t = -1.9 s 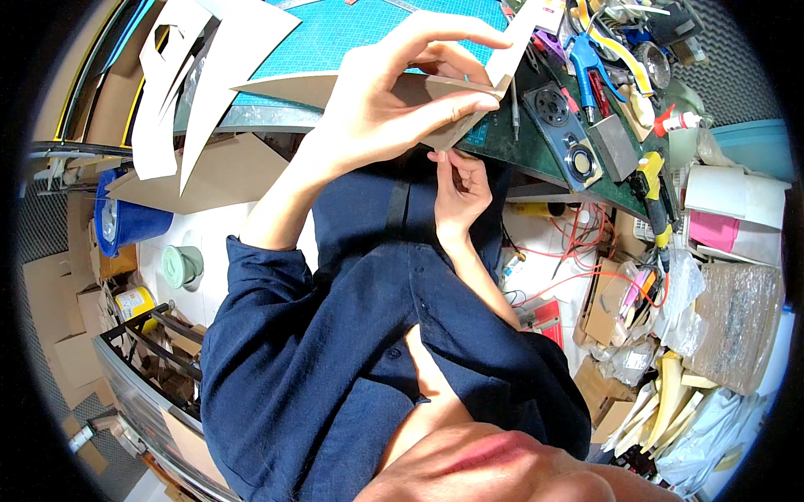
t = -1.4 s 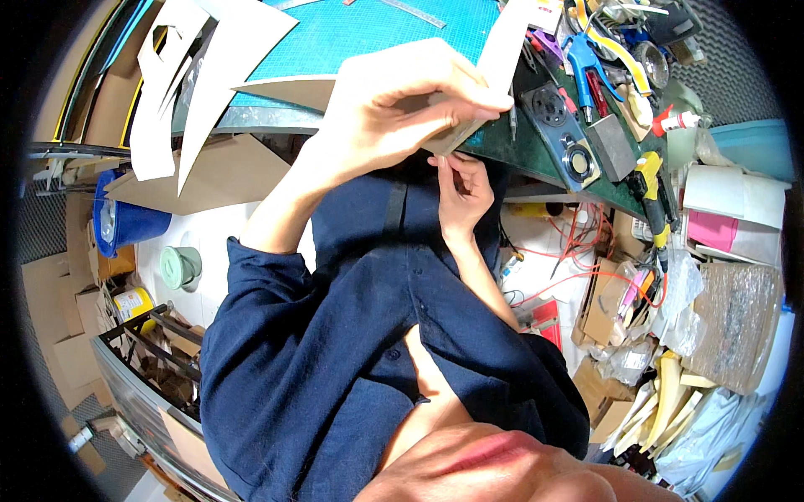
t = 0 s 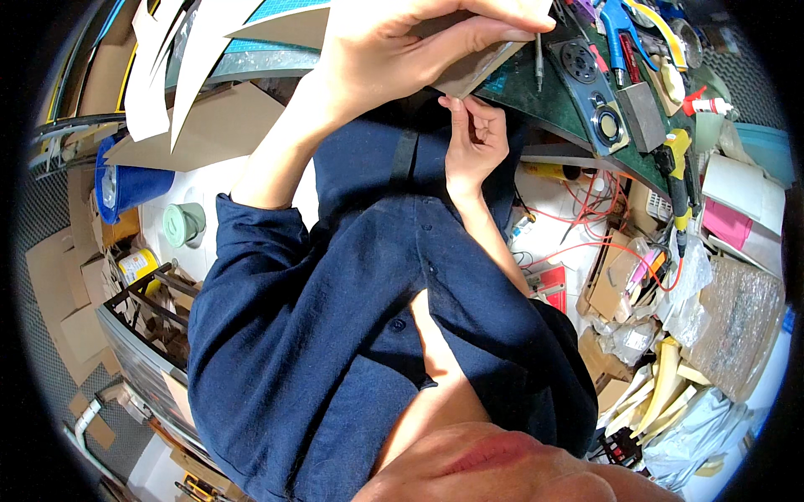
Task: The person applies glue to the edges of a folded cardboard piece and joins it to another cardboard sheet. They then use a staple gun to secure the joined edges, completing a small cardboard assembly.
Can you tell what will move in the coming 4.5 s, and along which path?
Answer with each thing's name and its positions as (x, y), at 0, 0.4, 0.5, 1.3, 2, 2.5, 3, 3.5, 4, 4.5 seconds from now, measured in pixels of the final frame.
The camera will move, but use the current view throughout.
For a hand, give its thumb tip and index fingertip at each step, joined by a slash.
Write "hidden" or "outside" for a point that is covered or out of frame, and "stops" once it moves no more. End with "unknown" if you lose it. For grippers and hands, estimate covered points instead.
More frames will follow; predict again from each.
L-shaped cardboard panel assembly: (475, 67) (474, 69) (471, 69) (473, 65) (381, 24) (399, 29) (384, 16) (359, 20) (475, 51) (482, 51)
bunch of curved white paper templates: (181, 53) (181, 53) (181, 53) (181, 53) (181, 53) (181, 53) (181, 53) (181, 53) (183, 40) (144, 46)
left hand: (507, 34)/(551, 14) (507, 39)/(548, 16) (501, 40)/(538, 20) (513, 38)/(555, 18) (536, 58)/(553, 36) (548, 66)/(568, 48) (519, 49)/(544, 29) (503, 50)/(529, 23) (194, 83)/(167, 72) (149, 93)/(146, 92)
right hand: (455, 103)/(463, 104) (455, 103)/(461, 104) (455, 103)/(461, 105) (456, 104)/(461, 104) (471, 106)/(475, 108) (486, 112)/(488, 115) (466, 104)/(472, 106) (462, 104)/(465, 104) stops

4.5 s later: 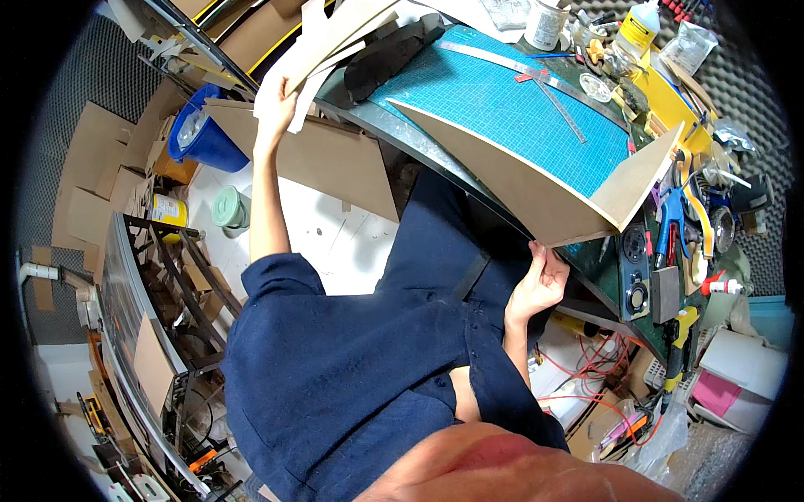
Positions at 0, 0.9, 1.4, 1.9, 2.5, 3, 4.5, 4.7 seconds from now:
L-shaped cardboard panel assembly: (572, 216) (558, 210) (555, 226) (551, 209) (549, 207) (551, 206) (568, 200) (577, 192)
bunch of curved white paper templates: (320, 44) (339, 38) stops
left hand: (298, 87)/(294, 83) (487, 110)/(495, 77) (592, 227)/(617, 220) (585, 206)/(606, 201) (585, 205)/(604, 204) (579, 203)/(601, 200) (560, 194)/(583, 189) (558, 181)/(576, 165)
right hand: (541, 249)/(542, 249) (535, 248)/(539, 250) (535, 247)/(538, 249) (528, 239)/(532, 241) (524, 237)/(531, 239) (524, 238)/(528, 241) (576, 292)/(577, 290) (662, 357)/(681, 350)

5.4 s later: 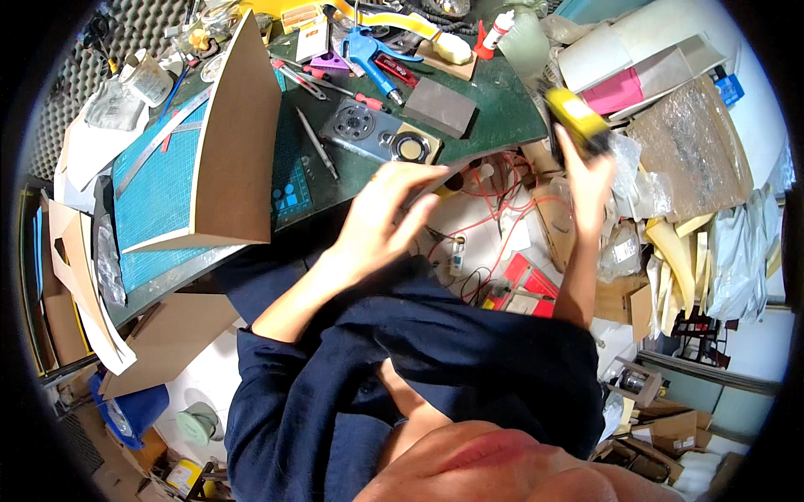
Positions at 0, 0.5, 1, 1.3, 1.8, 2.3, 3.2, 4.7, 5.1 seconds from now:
yellow and black pneumatic staple gun: (575, 122) (564, 200) (555, 201) (546, 192) (527, 121) (499, 126) (501, 119) stops
left hand: (433, 203)/(440, 170) (494, 239)/(504, 173) (485, 278)/(490, 205) (497, 273)/(517, 207) (411, 221)/(422, 208) (376, 173)/(383, 162) (368, 180)/(368, 178) (343, 280)/(344, 265) (192, 222)/(169, 197)
right hand: (565, 133)/(576, 121) (594, 209)/(575, 187) (585, 200)/(568, 211) (572, 197)/(554, 236) (547, 136)/(538, 105) (517, 140)/(512, 105) (495, 143)/(497, 145) (439, 207)/(440, 199) (298, 243)/(298, 227)

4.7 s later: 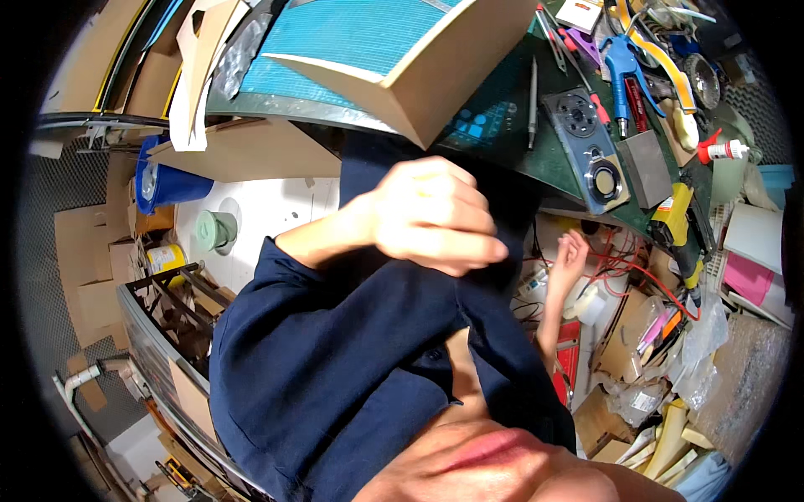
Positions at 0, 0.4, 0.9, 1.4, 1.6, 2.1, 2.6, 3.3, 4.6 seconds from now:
L-shaped cardboard panel assembly: (412, 94) (411, 98) (440, 99) (440, 100) (438, 101) (431, 95) (429, 100) (428, 100) (419, 96)
left hand: (480, 253)/(495, 242) (376, 74)/(375, 31) (402, 83)/(411, 60) (398, 85)/(406, 64) (393, 81)/(399, 62) (390, 78)/(390, 55) (385, 90)/(387, 65) (384, 82)/(381, 56) (367, 81)/(366, 64)
right hand: (568, 239)/(573, 233) (445, 171)/(459, 158) (429, 148)/(446, 139) (432, 149)/(438, 144) (430, 148)/(435, 144) (425, 147)/(429, 145) (418, 151)/(424, 149) stops

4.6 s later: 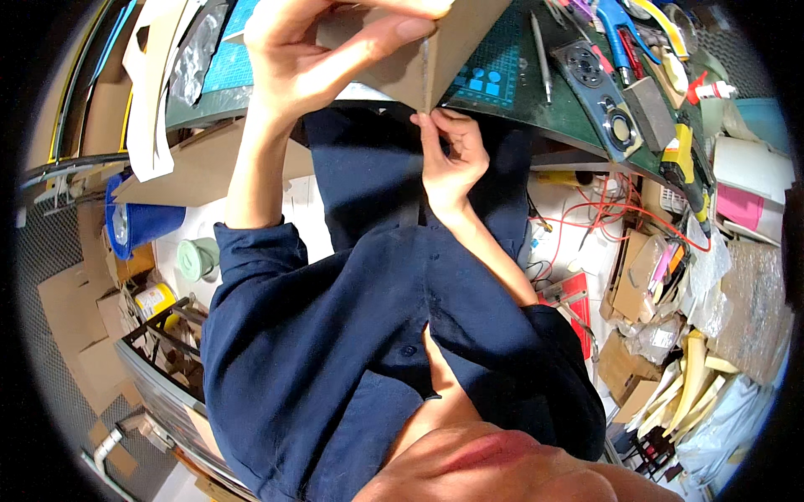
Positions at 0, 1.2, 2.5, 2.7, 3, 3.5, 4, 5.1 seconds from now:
left hand: (397, 31)/(406, 7) (414, 30)/(422, 6) (417, 31)/(427, 7) (420, 33)/(438, 9) (415, 32)/(434, 6) (416, 30)/(434, 0) (417, 30)/(435, 5) (422, 34)/(438, 1)

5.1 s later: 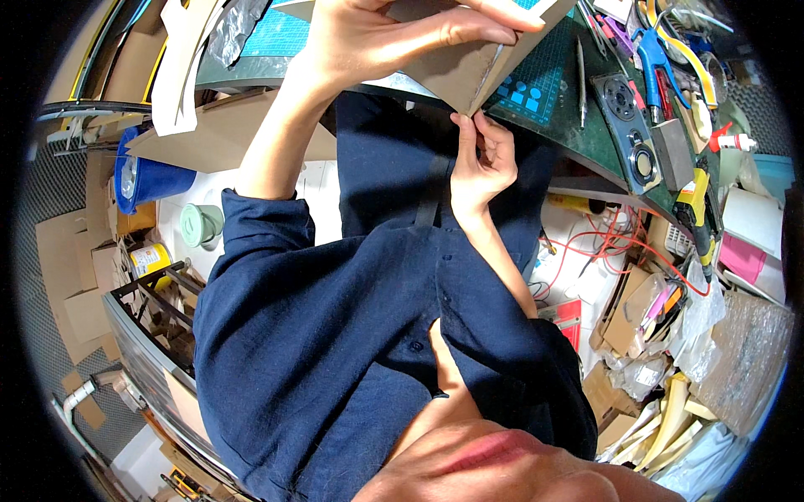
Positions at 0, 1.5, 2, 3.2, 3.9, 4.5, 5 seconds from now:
yellow and black pneumatic staple gun: (696, 207) (697, 207) (694, 274) (601, 156) stops
left hand: (490, 39)/(514, 12) (490, 37)/(514, 17) (468, 27)/(486, 18) (466, 32)/(479, 18) (469, 32)/(482, 20) (470, 34)/(480, 17) (467, 33)/(476, 17)
right hand: (463, 121)/(473, 116) (699, 233)/(712, 202) (669, 287)/(690, 259) (553, 182)/(569, 146) (549, 186)/(549, 156) (551, 180)/(563, 151) (552, 176)/(562, 147)

